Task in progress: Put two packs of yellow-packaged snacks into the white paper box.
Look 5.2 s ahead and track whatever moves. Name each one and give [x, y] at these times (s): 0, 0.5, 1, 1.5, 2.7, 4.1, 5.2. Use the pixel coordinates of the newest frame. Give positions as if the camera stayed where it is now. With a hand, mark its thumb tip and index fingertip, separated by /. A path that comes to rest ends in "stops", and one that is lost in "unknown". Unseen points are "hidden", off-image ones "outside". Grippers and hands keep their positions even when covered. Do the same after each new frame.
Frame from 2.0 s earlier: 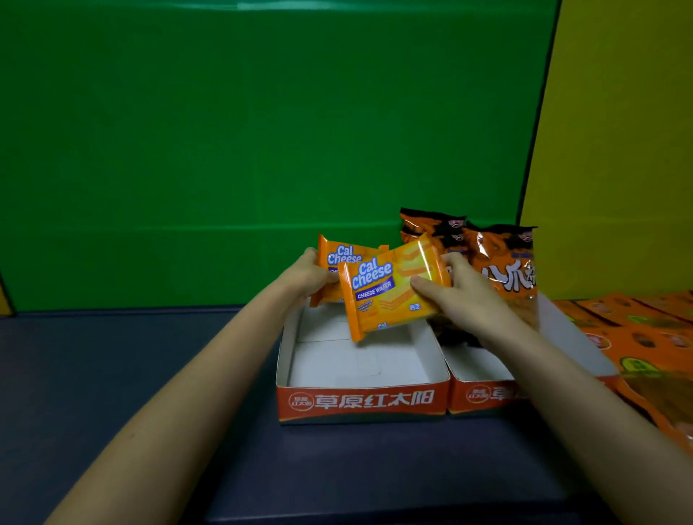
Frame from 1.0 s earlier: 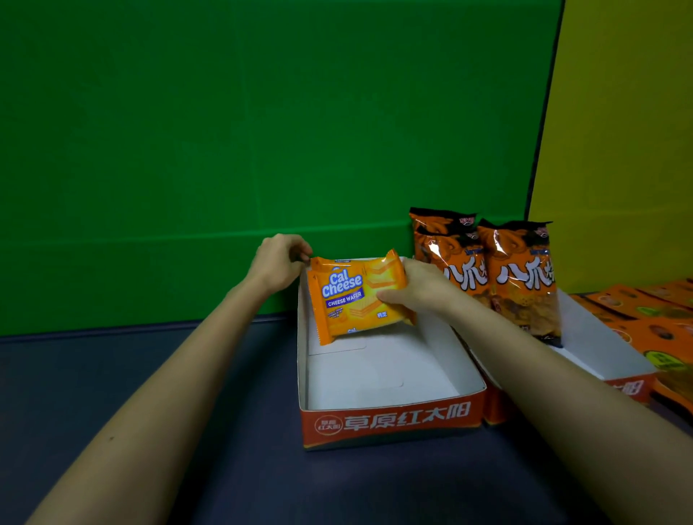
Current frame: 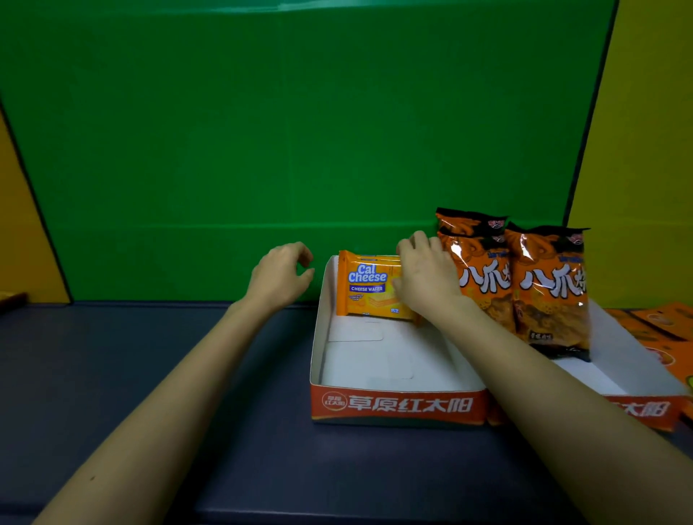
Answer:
yellow Cal Cheese wafer pack: hidden outside outside outside outside outside [131, 364]
left hand: [311, 264]/[308, 254] [199, 324]/[200, 317] outside outside outside outside [55, 366]/[48, 357]
right hand: [400, 273]/[402, 244] [260, 322]/[258, 306] outside outside outside outside outside

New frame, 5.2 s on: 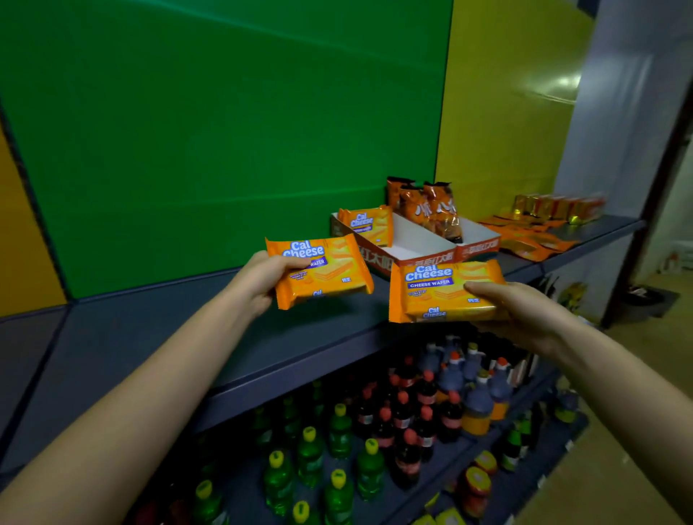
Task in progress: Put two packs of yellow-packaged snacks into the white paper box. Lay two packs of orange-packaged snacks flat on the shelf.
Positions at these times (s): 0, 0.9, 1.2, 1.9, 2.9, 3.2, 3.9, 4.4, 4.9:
yellow Cal Cheese wafer pack: [446, 291] [436, 220] [407, 230] [375, 239] [382, 233] stops
yellow Cal Cheese wafer pack: [321, 270] [375, 221] [372, 221] [356, 224] hidden hidden hidden hidden hidden
left hand: [312, 265]/[311, 259] [379, 213]/[368, 206] [385, 217]/[372, 211] [351, 219]/[348, 212] [342, 223]/[334, 221] [291, 256]/[278, 253] outside unknown
right hand: [461, 285]/[458, 292] [449, 212]/[448, 206] [424, 222]/[422, 210] [401, 231]/[400, 205] [387, 217]/[375, 209] [345, 247]/[330, 241] outside outside outside

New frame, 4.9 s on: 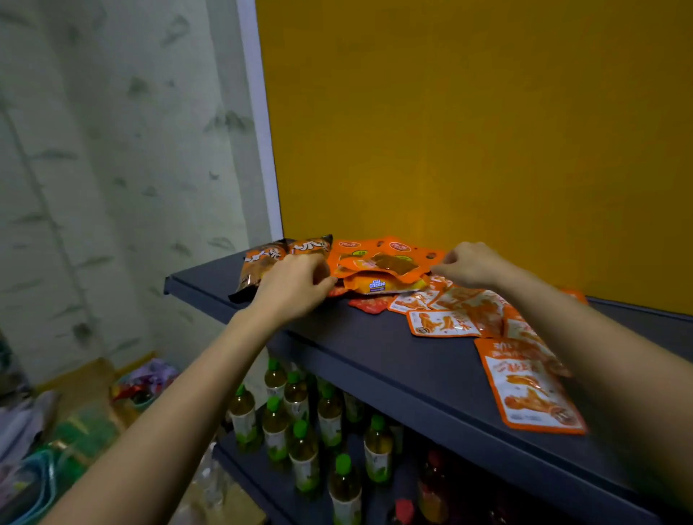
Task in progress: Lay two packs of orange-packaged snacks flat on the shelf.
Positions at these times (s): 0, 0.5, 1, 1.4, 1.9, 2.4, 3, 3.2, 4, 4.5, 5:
orange spicy strip packet: [394, 261] [391, 260] [420, 255] [437, 250] [453, 264] [511, 278] hidden hidden hidden hidden hidden
orange spicy strip packet: [351, 261] [348, 259] [363, 263] [374, 263] [390, 268] [408, 255] outside outside hidden hidden hidden
left hand: [338, 273]/[328, 273] [333, 237]/[329, 240] [348, 239]/[336, 236] [362, 249]/[348, 226] [381, 261]/[371, 240] [400, 237]/[393, 238] outside outside unknown
right hand: [428, 264]/[445, 279] [395, 259]/[420, 279] [441, 242]/[442, 249] [463, 233]/[461, 238] [486, 246]/[482, 253] [555, 264]/[543, 272] unknown

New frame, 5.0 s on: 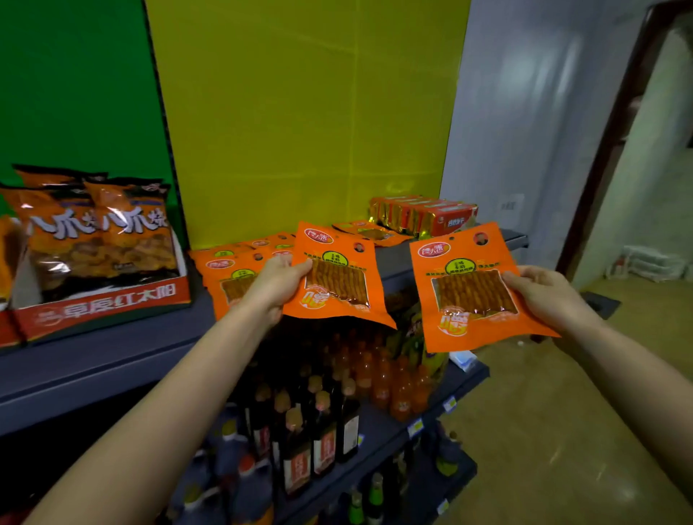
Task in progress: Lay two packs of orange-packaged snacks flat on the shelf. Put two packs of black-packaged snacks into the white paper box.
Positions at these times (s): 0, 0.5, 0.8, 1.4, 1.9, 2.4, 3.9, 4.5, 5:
orange spicy strip packet: [472, 290] [454, 240] [421, 236] [408, 247] [430, 238] [426, 240] hidden hidden hidden
orange spicy strip packet: [337, 278] [370, 242] [368, 245] [379, 252] [394, 247] [398, 247] hidden hidden hidden
left hand: [312, 261]/[322, 264] [351, 232]/[358, 232] [345, 236]/[345, 242] [345, 244]/[328, 227] [354, 240]/[339, 233] [299, 315]/[289, 335] unknown
right hand: [503, 271]/[495, 280] [469, 219]/[467, 226] [433, 221]/[427, 225] [416, 234]/[418, 236] [411, 220]/[405, 216] [339, 268]/[320, 267] unknown

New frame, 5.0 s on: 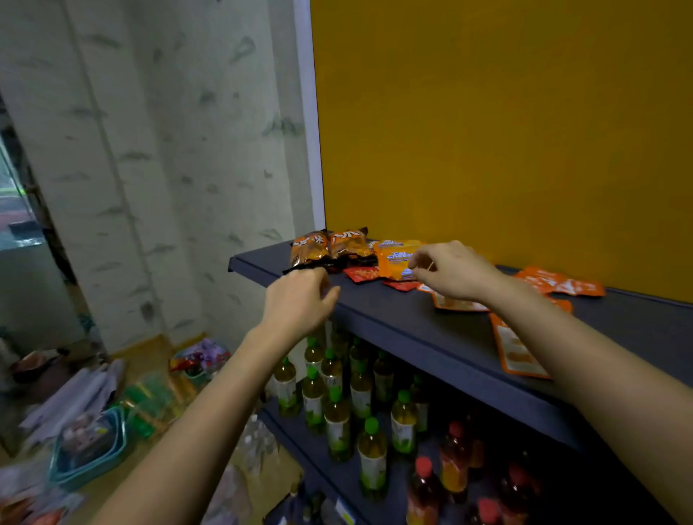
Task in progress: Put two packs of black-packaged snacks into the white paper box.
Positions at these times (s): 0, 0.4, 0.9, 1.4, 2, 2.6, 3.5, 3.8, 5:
black and orange snack bag: [310, 251] [311, 247] [312, 253] [301, 240] [430, 245] outside hidden hidden hidden
black and orange snack bag: [350, 247] [350, 247] [351, 246] [341, 239] [503, 258] hidden hidden hidden hidden
left hand: [338, 279]/[327, 281] [311, 240]/[292, 250] [316, 245]/[310, 252] [300, 237]/[296, 231] [428, 247]/[429, 233] unknown
right hand: [413, 267]/[407, 265] [359, 227]/[371, 231] [331, 241]/[362, 238] [324, 241]/[334, 237] [474, 254]/[491, 251] unknown

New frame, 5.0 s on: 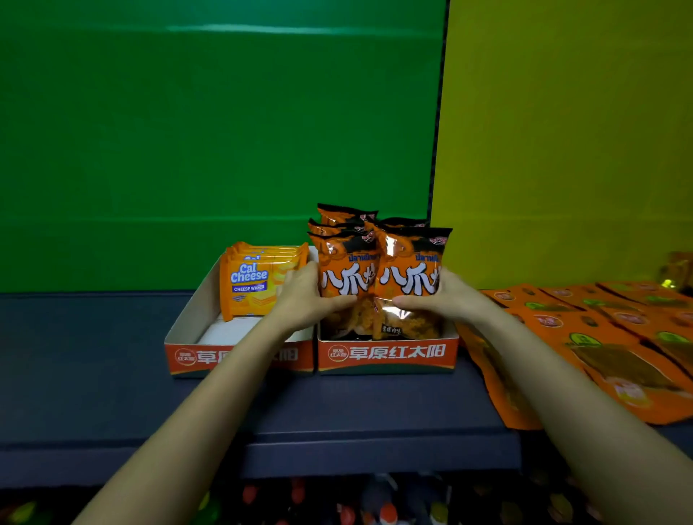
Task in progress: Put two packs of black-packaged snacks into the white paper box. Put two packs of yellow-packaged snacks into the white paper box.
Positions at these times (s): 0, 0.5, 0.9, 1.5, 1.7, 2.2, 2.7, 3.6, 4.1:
left hand: [362, 297]/[334, 270] [319, 281]/[305, 267] [166, 293]/[156, 288] outside outside outside outside outside outside
right hand: [380, 299]/[399, 277] [389, 268]/[434, 218] [236, 289]/[233, 270] outside outside outside outside outside outside

